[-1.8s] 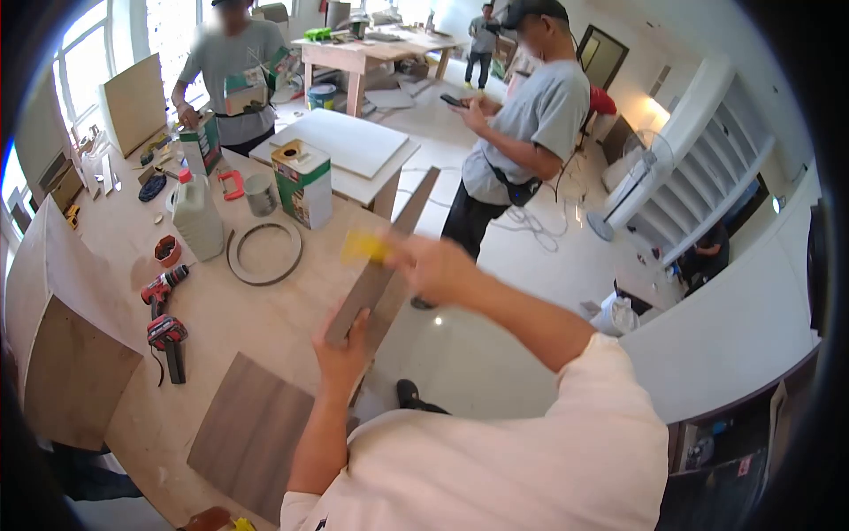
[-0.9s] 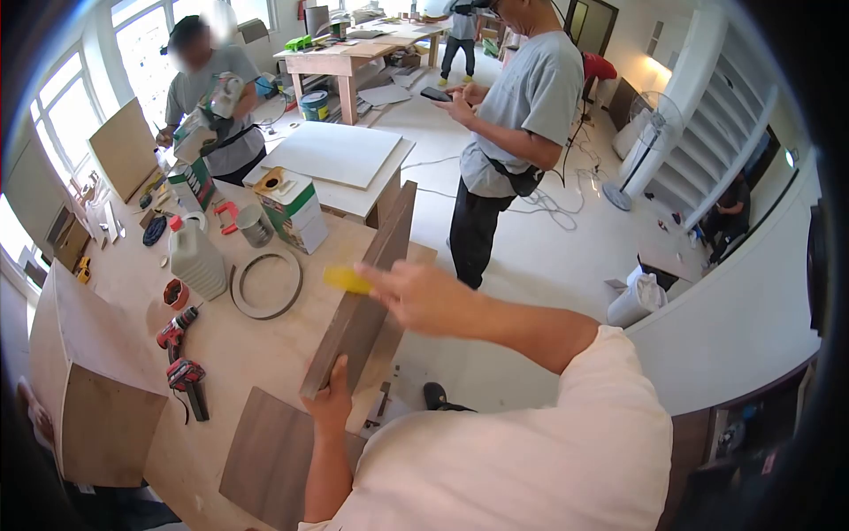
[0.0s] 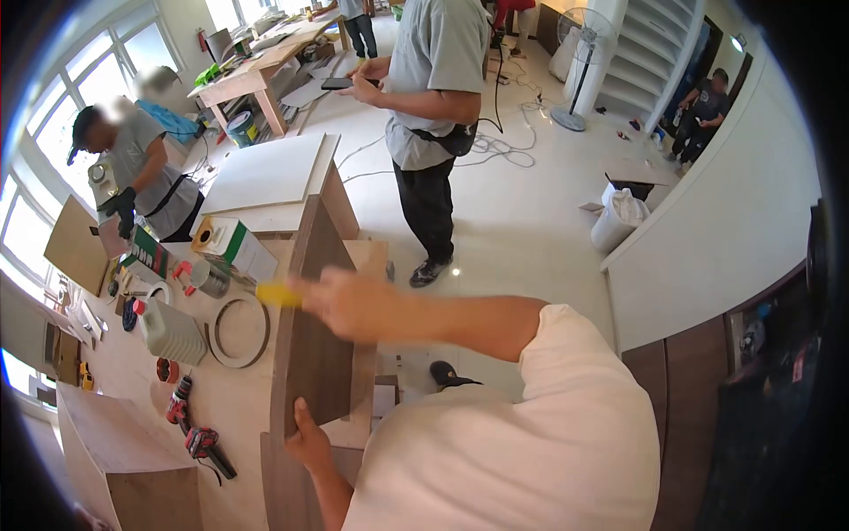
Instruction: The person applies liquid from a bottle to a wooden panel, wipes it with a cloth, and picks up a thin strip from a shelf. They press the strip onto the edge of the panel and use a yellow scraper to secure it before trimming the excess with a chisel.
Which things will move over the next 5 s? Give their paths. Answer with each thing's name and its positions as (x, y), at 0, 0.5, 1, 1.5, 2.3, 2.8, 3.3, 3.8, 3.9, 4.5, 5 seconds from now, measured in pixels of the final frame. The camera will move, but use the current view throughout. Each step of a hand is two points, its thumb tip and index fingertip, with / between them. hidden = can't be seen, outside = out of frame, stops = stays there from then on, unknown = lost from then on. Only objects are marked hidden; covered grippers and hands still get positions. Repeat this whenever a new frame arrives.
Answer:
wood-grain panel with white back: (316, 332) (305, 324) (296, 357) (296, 359) (294, 355) (293, 359) (307, 337) (307, 330) (305, 332) (296, 349) (295, 348)
yellow scraper: (283, 295) (301, 205) (266, 350) (264, 429) (263, 446) (258, 374) (300, 198) (304, 196) (305, 180) (265, 406) (269, 424)
right hand: (316, 287)/(302, 267) (318, 219)/(312, 198) (297, 369)/(274, 340) (298, 438)/(267, 421) (298, 448)/(261, 431) (287, 380)/(265, 360) (317, 210)/(313, 195) (317, 192)/(312, 176) (320, 194)/(315, 178) (300, 413)/(270, 390) (304, 429)/(267, 407)

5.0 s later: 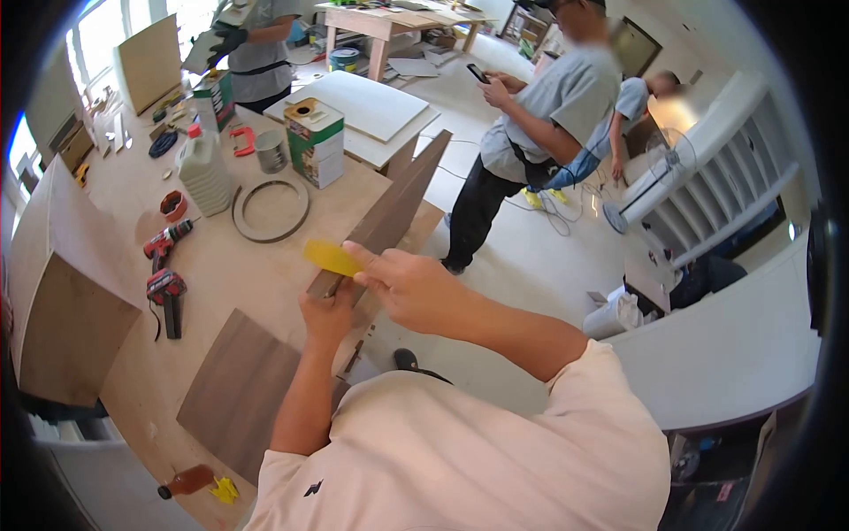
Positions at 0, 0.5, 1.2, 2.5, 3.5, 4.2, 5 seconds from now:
wood-grain panel with white back: (385, 219) (391, 218) (366, 227) (369, 234) (356, 234) (378, 229) (373, 229)
yellow scraper: (337, 259) (461, 126) (445, 210) (458, 207) (323, 242) (431, 145) (304, 294)
left hand: (351, 274)/(345, 265) (347, 270)/(336, 265) (341, 305)/(327, 302) (294, 303)/(325, 296) (333, 283)/(323, 267) (342, 292)/(335, 275) (333, 292)/(331, 283)
right hand: (368, 282)/(351, 241) (467, 137)/(467, 129) (424, 164)/(420, 178) (422, 175)/(423, 183) (347, 267)/(334, 222) (446, 164)/(444, 142) (348, 322)/(320, 276)

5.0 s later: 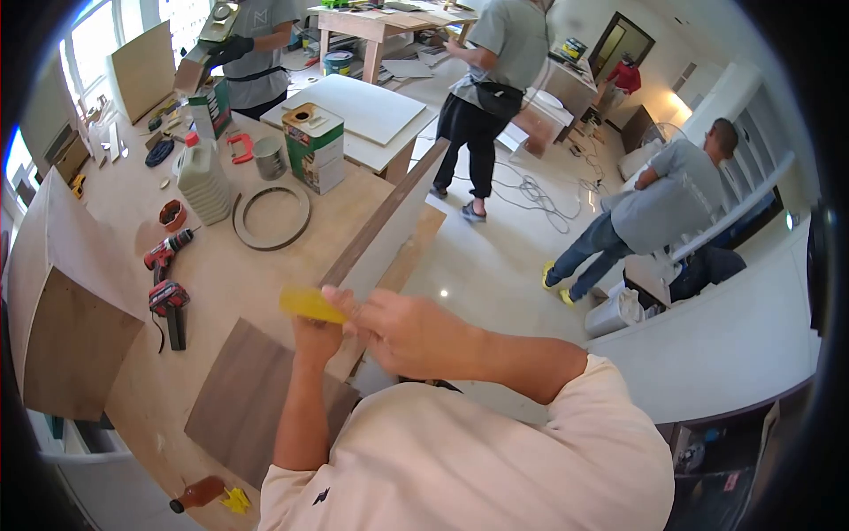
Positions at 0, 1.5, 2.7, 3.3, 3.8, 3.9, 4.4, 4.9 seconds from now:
yellow scraper: (317, 305) (339, 248) (366, 202) (301, 282) (399, 161) (431, 131) (322, 283) (410, 154)
right hand: (362, 332)/(332, 287) (374, 266)/(351, 234) (391, 223)/(379, 194) (342, 298)/(313, 265) (421, 176)/(412, 156) (447, 145)/(441, 131) (384, 287)/(348, 262) (440, 183)/(421, 160)

